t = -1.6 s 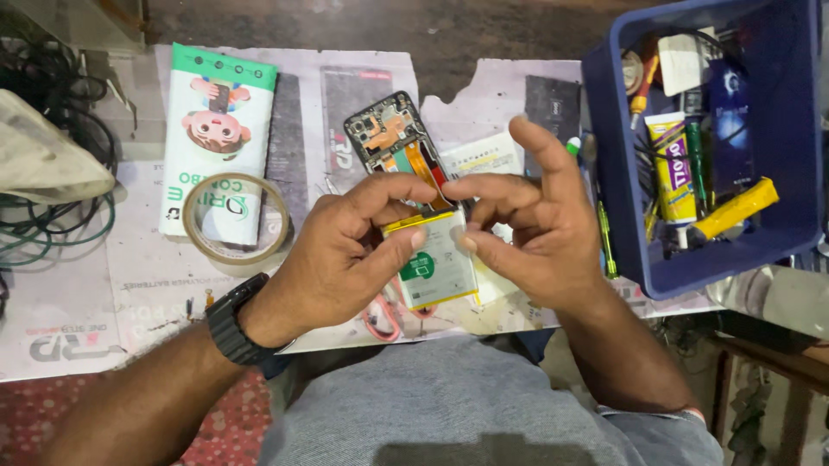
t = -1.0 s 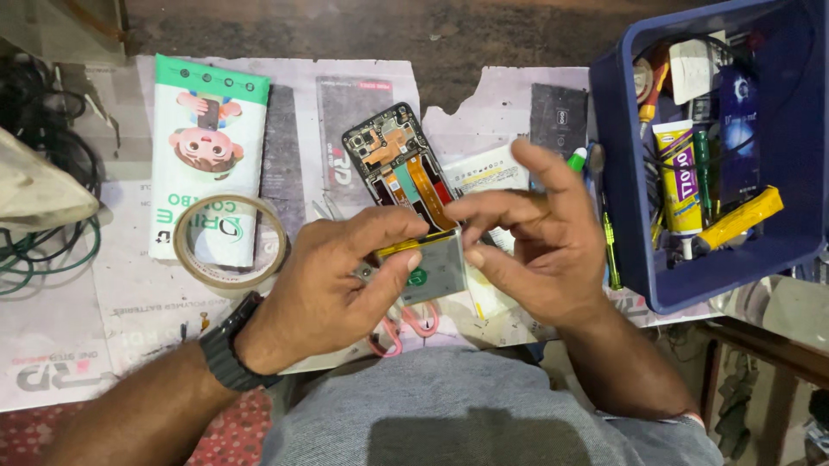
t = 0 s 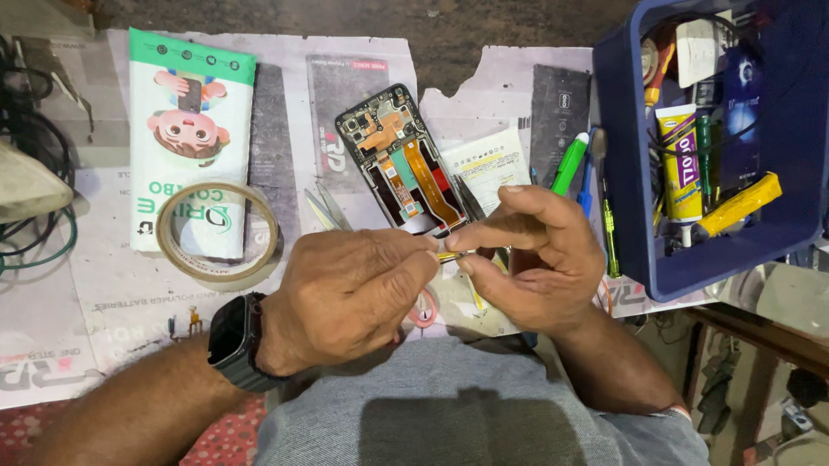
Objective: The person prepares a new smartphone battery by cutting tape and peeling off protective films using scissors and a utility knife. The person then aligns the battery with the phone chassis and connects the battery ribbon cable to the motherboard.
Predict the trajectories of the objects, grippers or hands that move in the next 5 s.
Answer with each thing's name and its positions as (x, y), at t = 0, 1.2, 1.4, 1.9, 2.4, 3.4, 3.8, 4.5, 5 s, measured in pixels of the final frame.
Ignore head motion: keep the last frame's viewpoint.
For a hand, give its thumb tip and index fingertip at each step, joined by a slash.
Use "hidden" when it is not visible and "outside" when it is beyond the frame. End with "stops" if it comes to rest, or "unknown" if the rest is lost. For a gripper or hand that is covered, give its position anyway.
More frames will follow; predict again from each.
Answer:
silver phone battery with yellow edges: (427, 265) (430, 263) (431, 263) (431, 256) (427, 254) (407, 240) (407, 239) (402, 225) (415, 241)
left hand: (417, 280)/(427, 258) (421, 275)/(430, 256) (423, 274)/(432, 257) (433, 271)/(428, 243) (423, 256)/(425, 238) (403, 235)/(412, 201) (407, 232)/(413, 200) (404, 223)/(407, 204) (416, 248)/(412, 231)
right hand: (466, 259)/(511, 187) (466, 258)/(520, 201) (468, 260)/(519, 214) (462, 252)/(517, 212) (449, 253)/(510, 191) (438, 213)/(481, 136) (437, 214)/(480, 140) (436, 216)/(480, 142) (446, 233)/(483, 164)

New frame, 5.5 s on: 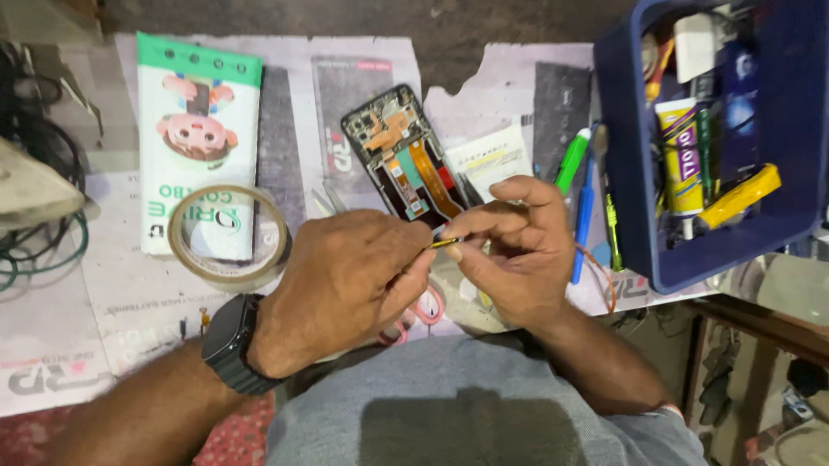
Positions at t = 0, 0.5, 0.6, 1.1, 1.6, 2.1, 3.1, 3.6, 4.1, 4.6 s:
silver phone battery with yellow edges: (431, 249) (411, 261) (413, 258) (418, 246) (413, 254) (408, 239) stops
left hand: (430, 263)/(423, 246) (401, 235)/(396, 233) (400, 231)/(397, 230) (402, 237)/(398, 215) (401, 247)/(393, 224) (404, 244)/(396, 226) (407, 244)/(398, 229) (411, 257)/(403, 236) (407, 245)/(396, 224) (407, 250)/(398, 233)
right hand: (458, 250)/(498, 190) (505, 246)/(486, 202) (503, 245)/(480, 206) (466, 250)/(460, 235) (446, 238)/(435, 239) (436, 227)/(425, 226) (436, 228)/(427, 225) (434, 230)/(431, 226) (440, 234)/(430, 222) (433, 232)/(427, 223)

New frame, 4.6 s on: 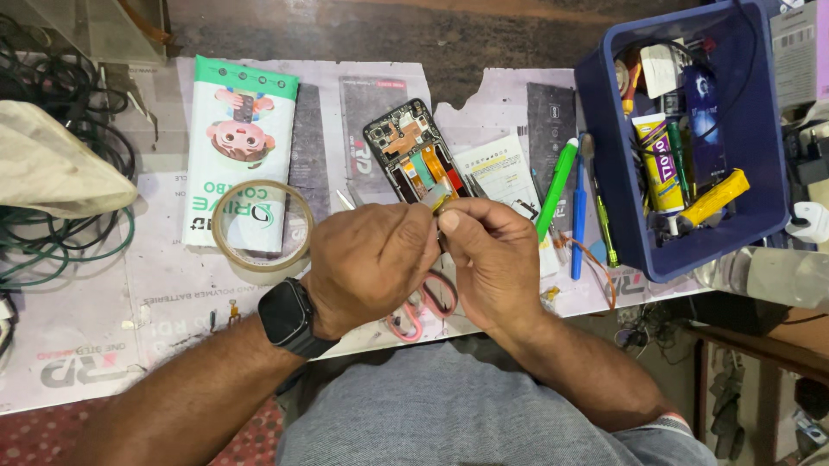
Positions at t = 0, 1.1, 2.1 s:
left hand: (433, 227)/(428, 206) (420, 187)/(414, 184) (413, 181)/(409, 179)
right hand: (451, 220)/(445, 213) (454, 221)/(432, 187) (446, 244)/(424, 189)

